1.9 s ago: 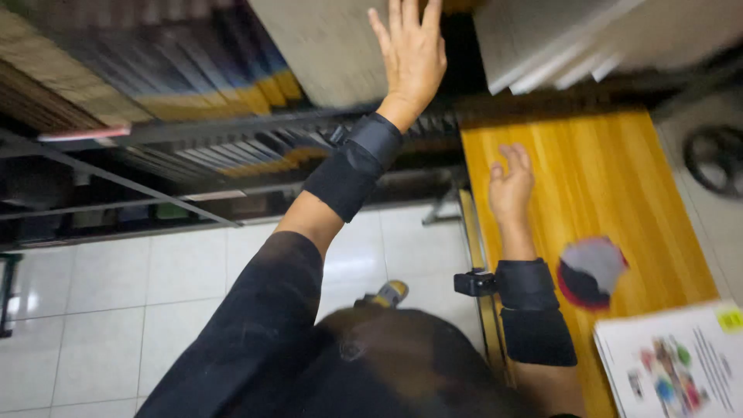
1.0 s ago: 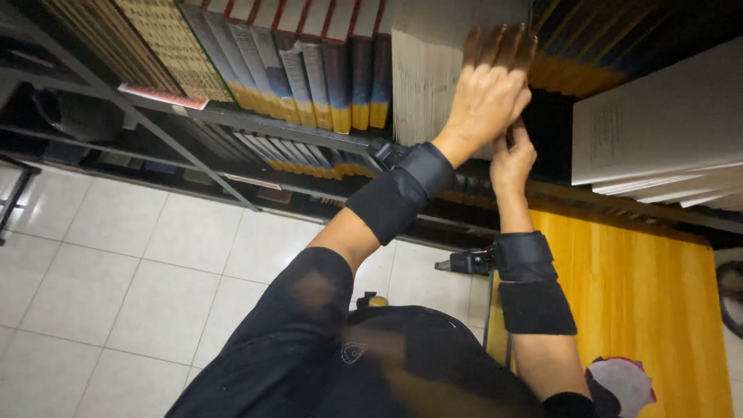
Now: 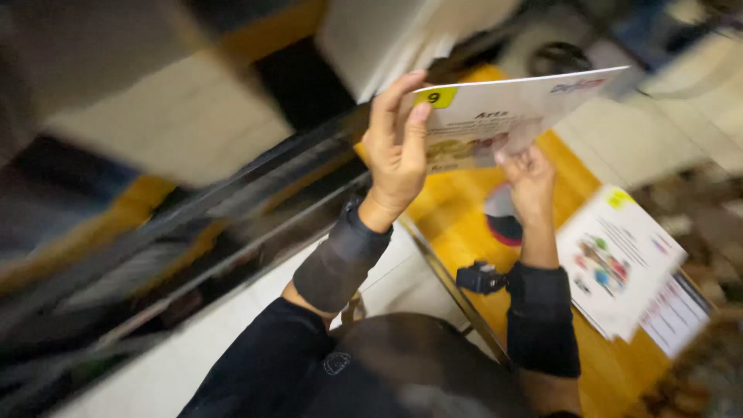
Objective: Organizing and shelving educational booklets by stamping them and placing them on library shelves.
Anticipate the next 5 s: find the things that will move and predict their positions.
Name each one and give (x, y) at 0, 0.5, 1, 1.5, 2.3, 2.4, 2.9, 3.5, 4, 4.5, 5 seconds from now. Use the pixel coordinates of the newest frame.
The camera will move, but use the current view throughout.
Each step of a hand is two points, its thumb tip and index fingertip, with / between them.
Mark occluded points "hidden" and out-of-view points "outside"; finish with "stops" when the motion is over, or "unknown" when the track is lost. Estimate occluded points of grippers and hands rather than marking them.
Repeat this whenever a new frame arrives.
white Arts 9 booklet: (493, 118) outside (695, 298) (669, 292) (639, 292) stops
white Arts 9 booklet: hidden hidden hidden hidden hidden hidden hidden hidden (177, 71) (524, 155) (707, 243)
left hand: (422, 107)/(415, 82) (630, 205)/(639, 189) (619, 266)/(639, 253) (587, 262)/(597, 258) (305, 124)/(298, 103) (269, 119)/(253, 90) (224, 75)/(178, 37) (231, 84)/(190, 43) (251, 127)/(222, 90) (435, 110)/(429, 80) (593, 217)/(608, 177)
right hand: (500, 162)/(511, 149) (673, 291)/(690, 282) (648, 339)/(680, 341) (623, 329)/(643, 324) (414, 172)/(412, 154) (369, 160)/(365, 140) (257, 113)/(255, 104) (255, 119)/(260, 119) (323, 127)/(325, 99) (528, 203)/(534, 199) (646, 300)/(650, 306)

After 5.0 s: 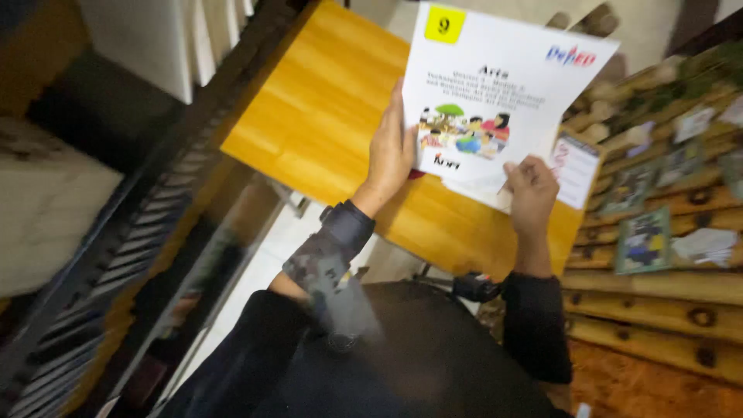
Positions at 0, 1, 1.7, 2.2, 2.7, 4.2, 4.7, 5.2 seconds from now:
white Arts 9 booklet: (493, 104) (526, 139) (515, 160) (515, 160) (515, 160) (515, 160) hidden hidden
white Arts 9 booklet: hidden hidden hidden hidden hidden (446, 104) (538, 131) (513, 161)
left hand: (412, 125)/(396, 81) (474, 157)/(483, 138) (161, 163)/(132, 146) outside outside (353, 99)/(329, 67) (494, 136)/(491, 99) (481, 153)/(479, 127)
right hand: (507, 168)/(512, 172) (530, 183)/(536, 171) (332, 166)/(320, 152) (47, 232)/(21, 210) outside/(1, 218) (463, 151)/(468, 149) (557, 184)/(568, 177) (544, 191)/(565, 179)

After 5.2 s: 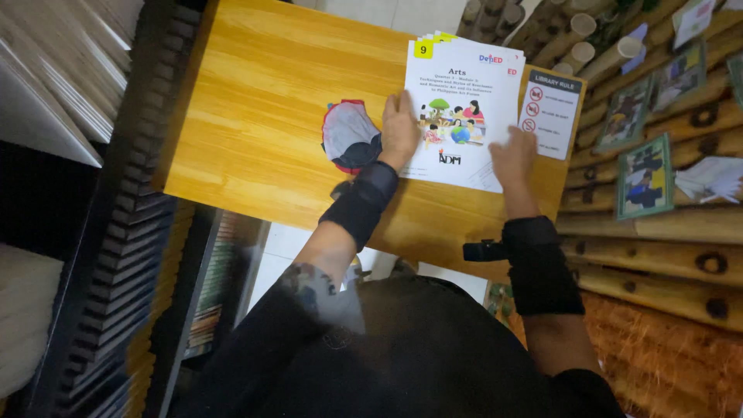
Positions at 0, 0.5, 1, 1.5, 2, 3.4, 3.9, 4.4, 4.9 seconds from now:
white Arts 9 booklet: (461, 113) (458, 115) (456, 125) (464, 110) (464, 110) (464, 110) (449, 98) (413, 90) (342, 46)
grey and red cloth: (351, 136) (351, 136) (351, 136) (351, 136) (351, 136) (452, 138) (454, 125) (406, 64) (331, 31)
left hand: (413, 118)/(403, 90) (422, 122)/(398, 98) (436, 86)/(418, 61) (481, 55)/(466, 46) (474, 63)/(463, 32) (396, 129)/(374, 111) (410, 130)/(398, 109) (362, 139)/(357, 112) (298, 126)/(291, 98)
right hand: (494, 142)/(515, 124) (484, 146)/(483, 141) (463, 184)/(494, 143) (464, 176)/(460, 134) (456, 177)/(460, 131) (429, 147)/(450, 131) (431, 142)/(445, 134) (387, 97)/(403, 62) (315, 84)/(321, 38)

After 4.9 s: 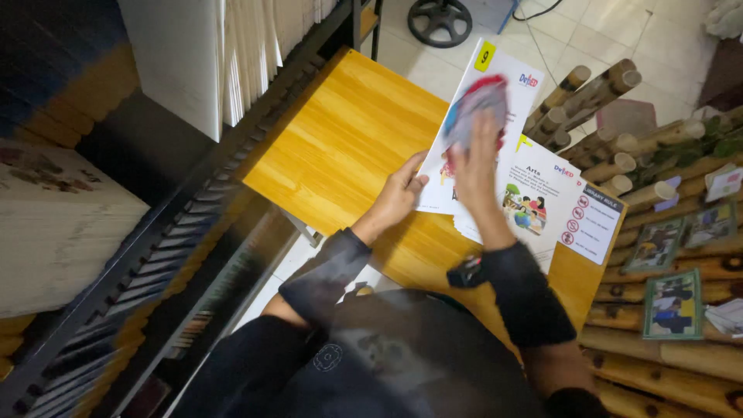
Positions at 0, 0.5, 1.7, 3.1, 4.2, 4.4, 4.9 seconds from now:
white Arts 9 booklet: (476, 128) (500, 112) (444, 162) (431, 131) (432, 133) (433, 118) (455, 125)
grey and red cloth: (477, 114) (480, 148) (467, 99) (403, 206) stops
left hand: (425, 174)/(428, 150) (442, 186)/(452, 162) (422, 185)/(431, 151) (427, 197)/(433, 160) (388, 156)/(398, 155) (341, 138)/(350, 138) (338, 142)/(345, 138)
right hand: (455, 146)/(476, 115) (453, 164)/(477, 143) (458, 141)/(474, 111) (442, 165)/(436, 140) (445, 180)/(449, 143) (499, 171)/(501, 146) (529, 184)/(536, 163)

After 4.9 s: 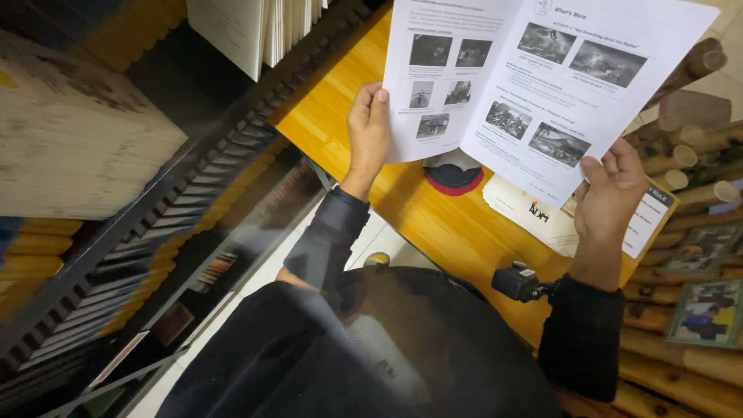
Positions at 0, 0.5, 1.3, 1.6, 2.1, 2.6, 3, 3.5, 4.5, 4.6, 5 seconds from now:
white Arts 9 booklet: (536, 211) (536, 211) (536, 211) (536, 211) (536, 211) (536, 211) (536, 211) (532, 164) (485, 96) (440, 90) (321, 97)
white Arts 9 booklet: (511, 87) (483, 142) (169, 108) (77, 88) (36, 129) (64, 145) hidden hidden hidden hidden hidden
grey and red cloth: (453, 173) (453, 173) (453, 173) (453, 173) (453, 173) (453, 173) (453, 173) (453, 173) (453, 173) (436, 164) (410, 160)
left hand: (384, 92)/(391, 89) (480, 176)/(471, 151) (164, 189)/(152, 183) (61, 181)/(51, 185) (36, 166)/(23, 168) (48, 161)/(33, 168) (260, 145)/(257, 147) (486, 210)/(479, 189) (431, 114)/(431, 88) (396, 116)/(390, 86) (335, 131)/(326, 103)
right hand: (585, 160)/(597, 138) (514, 180)/(520, 157) (251, 110)/(233, 84) (143, 48)/(118, 31) (47, 94)/(47, 96) (88, 129)/(113, 128) (251, 93)/(244, 72) (516, 219)/(529, 201) (461, 196)/(463, 186) (437, 189)/(447, 168) (436, 170)/(442, 156)

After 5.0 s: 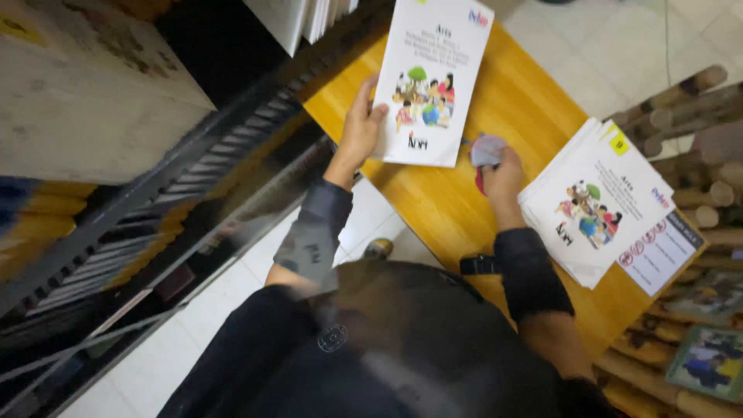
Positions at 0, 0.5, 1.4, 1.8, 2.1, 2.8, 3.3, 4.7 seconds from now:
white Arts 9 booklet: (433, 79) (532, 105) (610, 140) (577, 122) (560, 149) (518, 130) (517, 113) (600, 128)
grey and red cloth: (488, 159) (586, 57) (663, 164) (648, 137) (583, 103) (546, 81) (497, 210) (497, 210)
left hand: (385, 109)/(380, 75) (465, 113)/(476, 81) (512, 145)/(494, 87) (501, 137)/(513, 102) (500, 153)/(517, 115) (473, 126)/(481, 107) (472, 124)/(478, 102) (492, 107)/(506, 102)
right hand: (481, 163)/(490, 149) (555, 99)/(575, 62) (617, 159)/(631, 139) (589, 164)/(624, 144) (534, 138)/(565, 102) (508, 125)/(525, 89) (491, 161)/(520, 130) (597, 190)/(611, 152)

